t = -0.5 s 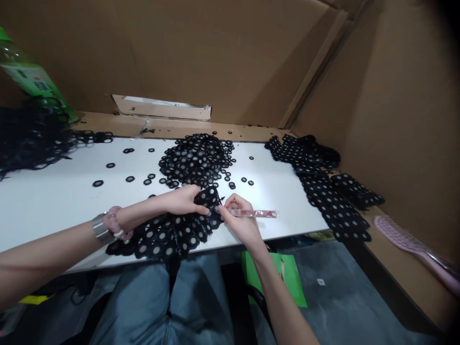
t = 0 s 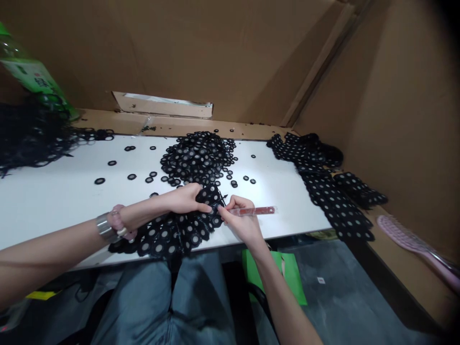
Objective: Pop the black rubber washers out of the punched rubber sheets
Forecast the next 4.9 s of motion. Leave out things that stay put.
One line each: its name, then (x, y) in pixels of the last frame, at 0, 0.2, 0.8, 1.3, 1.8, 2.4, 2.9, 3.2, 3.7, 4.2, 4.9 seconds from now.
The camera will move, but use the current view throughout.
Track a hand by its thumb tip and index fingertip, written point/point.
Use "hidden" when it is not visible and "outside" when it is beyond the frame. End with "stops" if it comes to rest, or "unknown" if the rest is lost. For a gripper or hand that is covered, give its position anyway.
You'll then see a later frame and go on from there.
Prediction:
black punched rubber sheet: (172, 233) (173, 233) (174, 229) (174, 226) (248, 199) (251, 226) (247, 224) (246, 224) (246, 223) (249, 221) (243, 219)
red-handled craft knife: (251, 211) (249, 212) (259, 212) (271, 215) (387, 263) (247, 201) (238, 197) (235, 198) (241, 199) (245, 198) (238, 192)
left hand: (213, 212)/(199, 205) (215, 212)/(200, 206) (218, 206)/(204, 204) (228, 203)/(219, 203) (332, 138)/(308, 149) (203, 209)/(188, 215) (198, 208)/(187, 213) (198, 208)/(185, 212) (199, 218)/(193, 210) (198, 205)/(196, 200) (199, 197)/(198, 191)
right hand: (220, 207)/(229, 214) (219, 207)/(227, 216) (227, 205)/(236, 212) (240, 199)/(249, 208) (348, 208)/(357, 232) (216, 184)/(225, 195) (210, 199)/(217, 204) (206, 200)/(213, 206) (215, 198)/(224, 203) (217, 193)/(228, 200) (211, 192)/(219, 196)

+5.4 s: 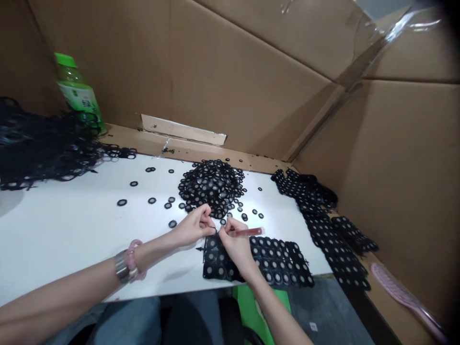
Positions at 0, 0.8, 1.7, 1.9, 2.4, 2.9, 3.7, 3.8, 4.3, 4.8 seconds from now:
red-handled craft knife: (244, 232) (257, 231) (270, 234) (269, 234) (266, 235) (276, 234) (269, 237) (266, 239) (284, 237) (281, 237)
left hand: (216, 232)/(208, 219) (222, 232)/(220, 239) (232, 239)/(226, 237) (230, 237)/(228, 233) (229, 235)/(229, 228) (233, 236)/(235, 232) (240, 238)/(234, 244) (240, 238)/(234, 245) (246, 238)/(240, 244) (249, 237)/(239, 245)
right hand: (223, 226)/(231, 235) (231, 228)/(240, 235) (244, 225)/(254, 234) (243, 227)/(252, 236) (240, 230)/(248, 238) (249, 225)/(259, 234) (246, 233)/(255, 241) (246, 233)/(254, 242) (260, 229)/(269, 239) (256, 232)/(265, 240)

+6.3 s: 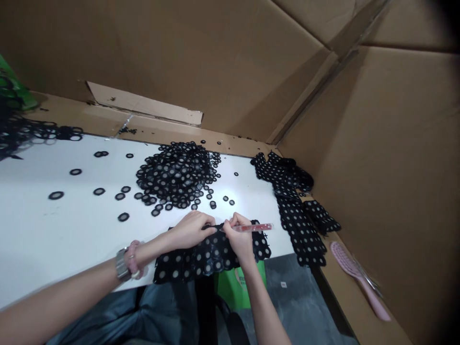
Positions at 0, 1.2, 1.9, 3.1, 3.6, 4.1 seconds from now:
red-handled craft knife: (249, 227) (257, 224) (258, 225) (263, 224) (264, 224) (257, 226)
left hand: (217, 228)/(211, 234) (221, 228)/(222, 222) (223, 227)/(220, 220) (222, 229)/(224, 222) (230, 227)/(219, 232) (231, 227)/(218, 231)
right hand: (226, 221)/(234, 230) (234, 220)/(241, 228) (234, 220)/(242, 228) (238, 216)/(247, 226) (239, 219)/(248, 228) (236, 220)/(244, 230)

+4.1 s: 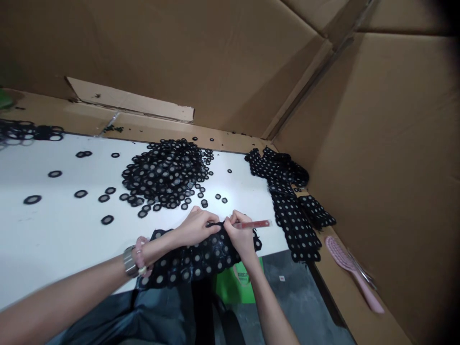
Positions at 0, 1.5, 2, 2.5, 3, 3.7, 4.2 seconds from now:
black punched rubber sheet: (199, 257) (195, 256) (196, 256) (195, 256) (196, 256) (197, 253) (267, 265)
red-handled craft knife: (249, 224) (263, 222) (265, 222) (258, 222) (272, 227) (280, 234) (414, 336)
left hand: (222, 226)/(209, 231) (226, 218)/(219, 227) (231, 221)/(221, 227) (230, 221)/(221, 227) (232, 218)/(226, 220) (244, 218)/(241, 219) (340, 224)/(328, 225)
right hand: (228, 219)/(236, 229) (237, 212)/(246, 223) (239, 214)/(247, 223) (237, 217)/(244, 224) (251, 210)/(258, 221) (269, 210)/(266, 222) (432, 309)/(421, 329)

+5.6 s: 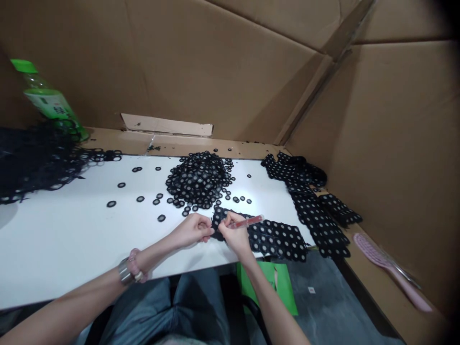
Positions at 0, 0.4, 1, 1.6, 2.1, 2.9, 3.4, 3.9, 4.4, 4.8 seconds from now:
black punched rubber sheet: (260, 238) (263, 239) (196, 252) (159, 164) (178, 159) (196, 160) (184, 159) (202, 168) (188, 171) (182, 161)
red-handled craft knife: (244, 222) (260, 223) (262, 201) hidden hidden hidden hidden (254, 187) stops
black rubber washer: hidden hidden hidden hidden hidden (197, 130) (181, 110) hidden hidden hidden
left hand: (217, 231)/(211, 236) (221, 230)/(213, 235) (191, 202)/(195, 212) (155, 91)/(166, 97) (157, 93)/(171, 102) (199, 131)/(198, 126) (168, 97)/(180, 118) (199, 160)/(199, 163) (202, 137)/(198, 132) (194, 127)/(198, 124)
right hand: (223, 223)/(229, 230) (239, 211)/(245, 220) (259, 183)/(255, 181) (178, 123)/(192, 117) (185, 134)/(187, 131) (186, 140)/(188, 132) (198, 130)/(198, 138) (203, 134)/(210, 136) (191, 143)/(190, 140) (194, 128)/(187, 119)

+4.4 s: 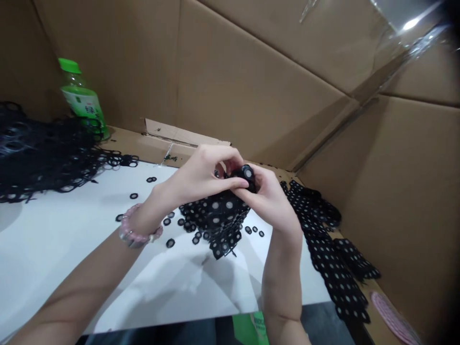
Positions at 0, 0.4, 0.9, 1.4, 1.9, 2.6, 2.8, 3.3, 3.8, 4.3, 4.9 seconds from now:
black punched rubber sheet: (226, 216) (227, 209) (242, 214) (256, 221) (234, 224) (260, 212) (249, 205) (273, 228) (244, 225) (259, 211) (256, 198)
black rubber washer: hidden (237, 167) (235, 157) hidden hidden hidden hidden hidden hidden hidden hidden
left hand: (248, 181)/(243, 172) (246, 173)/(247, 168) (227, 143)/(224, 161) unknown
right hand: (234, 183)/(233, 180) (248, 177)/(239, 163) (277, 175)/(270, 175) (262, 184)/(262, 194) (244, 191)/(247, 200) (276, 174)/(261, 161) (270, 179)/(261, 156) (266, 175)/(267, 158) (253, 170)/(248, 151) (283, 174)/(282, 136) (276, 167)/(281, 131)

